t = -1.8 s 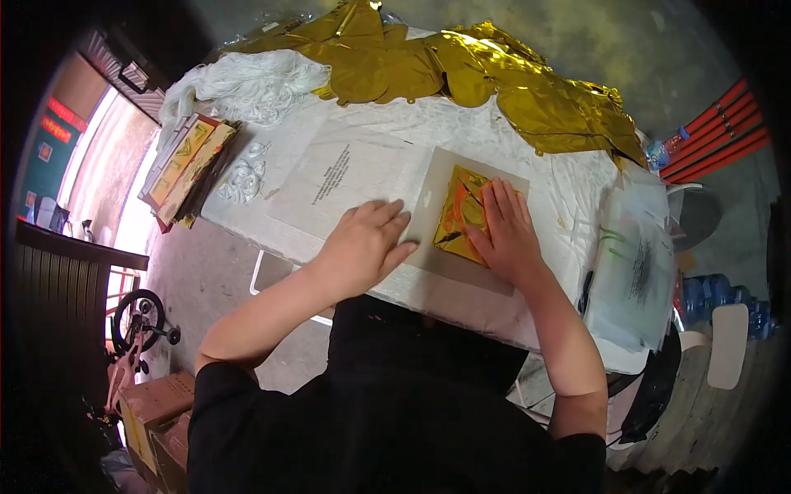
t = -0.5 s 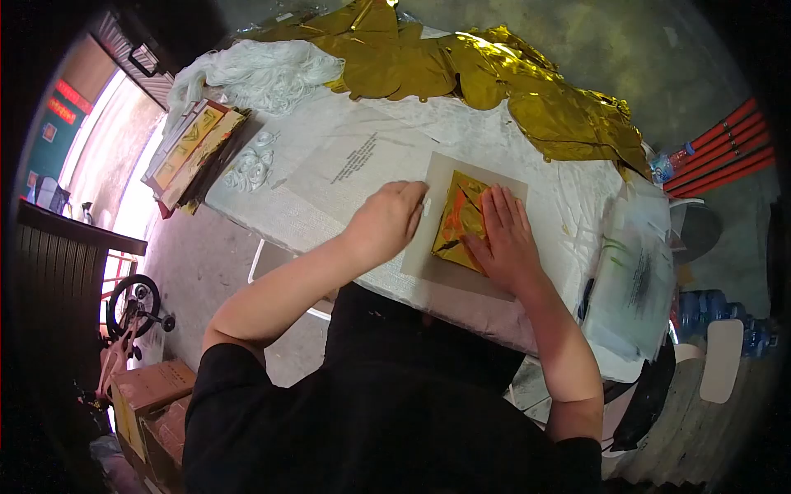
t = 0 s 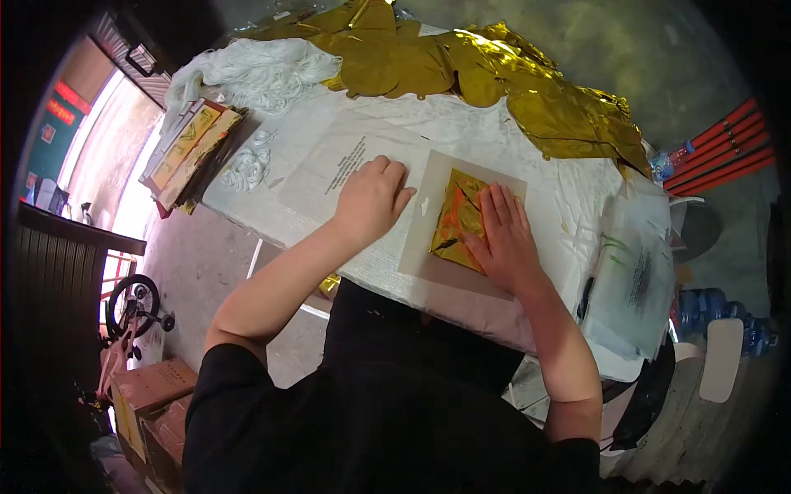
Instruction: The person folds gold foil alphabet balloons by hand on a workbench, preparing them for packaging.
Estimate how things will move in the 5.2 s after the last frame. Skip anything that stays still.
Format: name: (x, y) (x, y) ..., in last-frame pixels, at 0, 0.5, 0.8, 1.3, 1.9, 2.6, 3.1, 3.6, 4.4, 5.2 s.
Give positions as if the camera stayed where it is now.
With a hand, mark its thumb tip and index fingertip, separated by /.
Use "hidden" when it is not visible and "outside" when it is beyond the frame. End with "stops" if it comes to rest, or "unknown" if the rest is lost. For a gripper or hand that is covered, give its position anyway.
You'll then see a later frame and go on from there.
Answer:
clear plastic bag with warning text: (350, 168) (355, 171) (357, 186) (370, 185) (373, 188) (373, 189) (372, 189) (372, 189) (371, 190) (365, 194)
left hand: (409, 193)/(400, 180) (409, 185)/(399, 182) (417, 199)/(404, 194) (428, 203)/(415, 200) (425, 223)/(419, 205) (410, 248)/(412, 221) (411, 249)/(417, 225) (409, 249)/(416, 228) (421, 222)/(413, 181) (416, 223)/(404, 182)

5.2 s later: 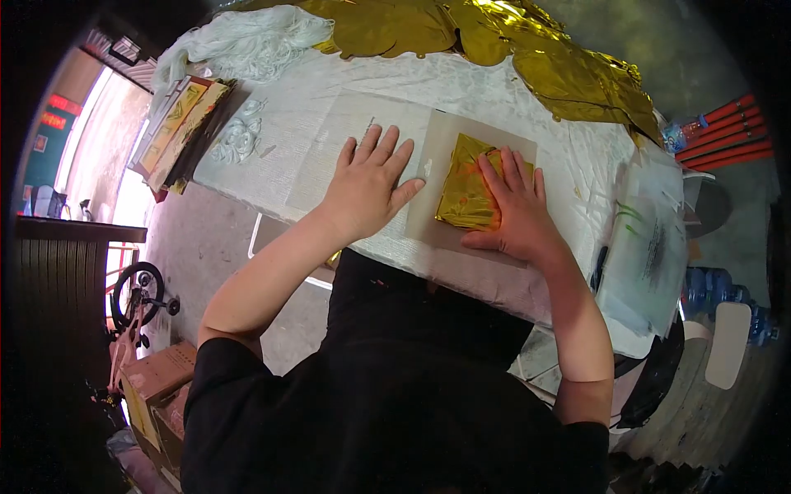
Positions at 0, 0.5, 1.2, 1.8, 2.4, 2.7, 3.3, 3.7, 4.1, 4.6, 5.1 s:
folded gold foil balloon: (472, 184) (472, 184) (472, 184) (480, 188) (479, 186) (482, 189) (493, 194) (490, 192) (486, 192) (485, 193) hidden
clear plastic bag with warning text: (363, 157) (359, 154) (372, 161) (376, 162) (376, 160) (384, 155) (385, 152) (383, 157) stops
left hand: (419, 185)/(406, 142) (409, 210)/(400, 198) (432, 214)/(415, 211) (440, 188)/(430, 181) (448, 183)/(437, 165) (462, 214)/(481, 148) (455, 228)/(482, 151) (456, 214)/(471, 144) (443, 199)/(445, 145) unknown

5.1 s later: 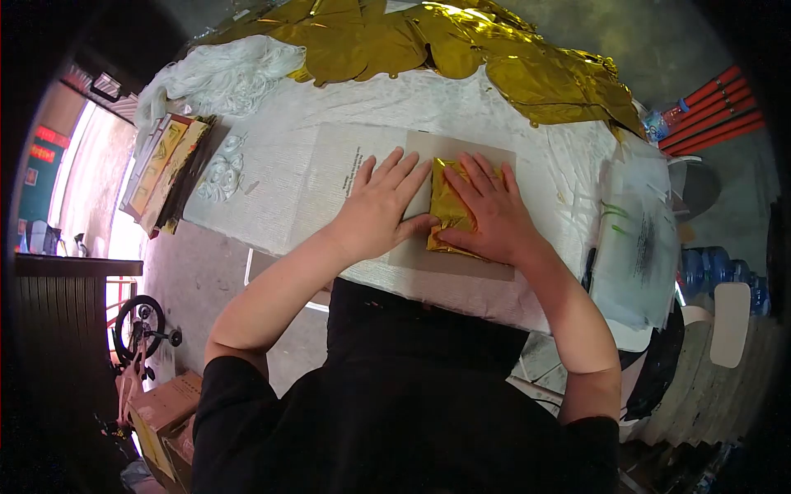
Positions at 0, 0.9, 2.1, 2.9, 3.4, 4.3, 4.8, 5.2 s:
left hand: (426, 220)/(428, 164) (418, 215)/(429, 197) (423, 206)/(432, 188) (425, 196)/(422, 177) (424, 199)/(425, 177) (427, 199)/(426, 176) (427, 200)/(422, 178) (428, 203)/(425, 185)

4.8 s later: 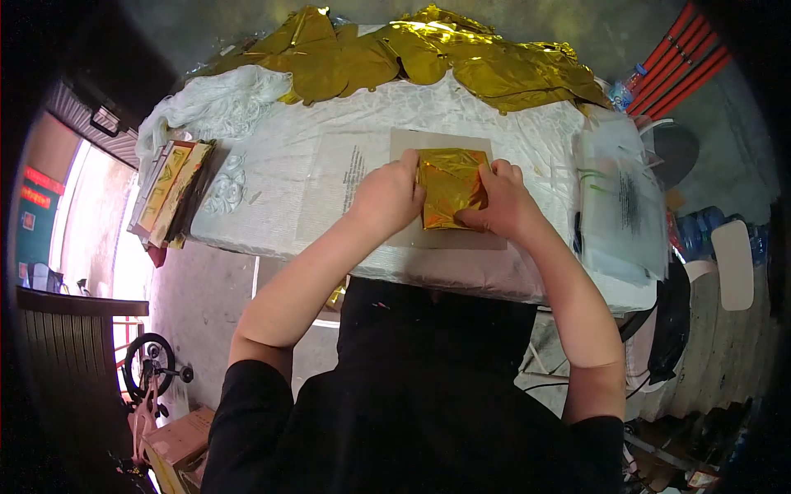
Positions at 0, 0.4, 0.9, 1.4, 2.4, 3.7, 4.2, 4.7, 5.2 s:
clear plastic bag with warning text: (358, 185) (361, 186) (364, 187) (364, 185) (367, 180) hidden (368, 185) (378, 188) (386, 185)
left hand: (415, 187)/(407, 169) (416, 190)/(411, 174) (423, 193)/(420, 178) (419, 191)/(415, 176) (429, 210)/(417, 161) unknown
right hand: (464, 218)/(481, 178) (463, 221)/(485, 182) (465, 223)/(481, 174) (461, 235)/(469, 165) (480, 242)/(485, 166) (488, 249)/(478, 173) (484, 245)/(475, 172) (485, 247)/(476, 174) (490, 250)/(483, 171)

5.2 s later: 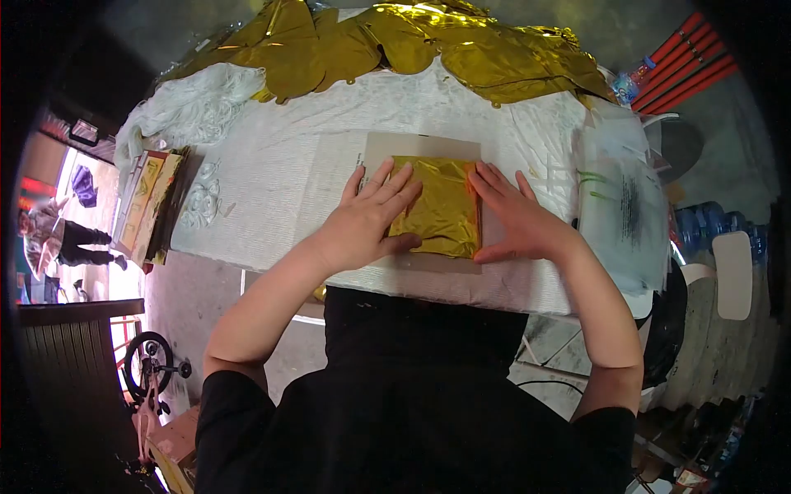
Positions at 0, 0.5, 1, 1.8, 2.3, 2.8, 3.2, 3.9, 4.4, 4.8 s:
folded gold foil balloon: (436, 206) (434, 202) (391, 188) (402, 183) (394, 180) (388, 168) (390, 170) (393, 156) (392, 159) (393, 163)
grey cardboard backing card: (423, 203) (419, 197) (384, 189) (397, 176) (398, 175) (391, 164) (393, 166) (398, 153) (400, 158) (397, 160)
clear plastic bag with warning text: (363, 194) (369, 191) (377, 188) (397, 176) (398, 175) (391, 164) (393, 166) (398, 153) (400, 158) (397, 160)
left hand: (409, 241)/(416, 182) (420, 240)/(424, 179) (435, 246)/(437, 176) (374, 239)/(398, 185) (406, 276)/(421, 244) (407, 279)/(420, 244) (385, 257)/(393, 236) (423, 208)/(426, 195) (426, 199)/(423, 194) (425, 209)/(422, 196)
right hand: (477, 262)/(472, 174) (469, 259)/(472, 174) (441, 246)/(438, 169) (460, 207)/(461, 183) (428, 227)/(431, 217) (426, 218)/(427, 215) (468, 213)/(470, 211) (531, 164)/(531, 164) (467, 214)/(474, 213) (458, 218)/(472, 201)

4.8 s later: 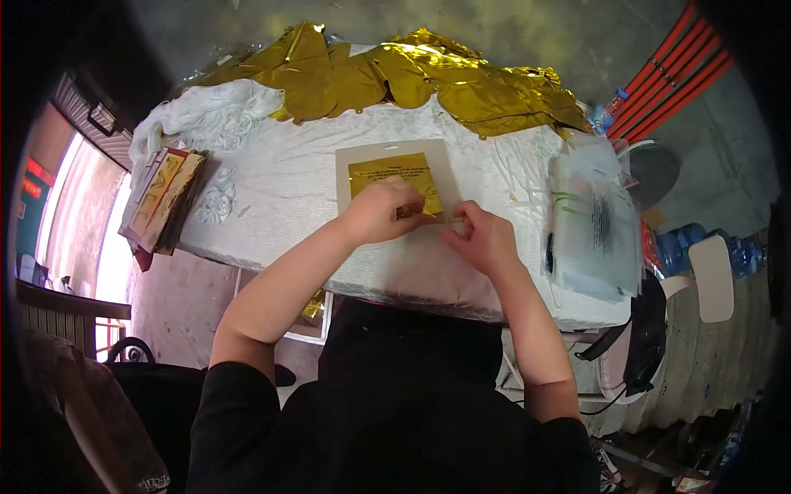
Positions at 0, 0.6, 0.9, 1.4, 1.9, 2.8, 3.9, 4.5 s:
left hand: (420, 221)/(417, 210) (418, 222)/(417, 211) (417, 223)/(417, 212) (415, 224)/(416, 211) (415, 227)/(421, 215) (393, 226)/(394, 215) (357, 221)/(367, 210) (359, 226)/(367, 215)
right hand: (448, 230)/(460, 216) (453, 242)/(463, 231) (450, 228)/(457, 222) (448, 221)/(457, 214) (454, 221)/(463, 217) (436, 241)/(435, 228) (387, 250)/(387, 241) (379, 253)/(378, 245)

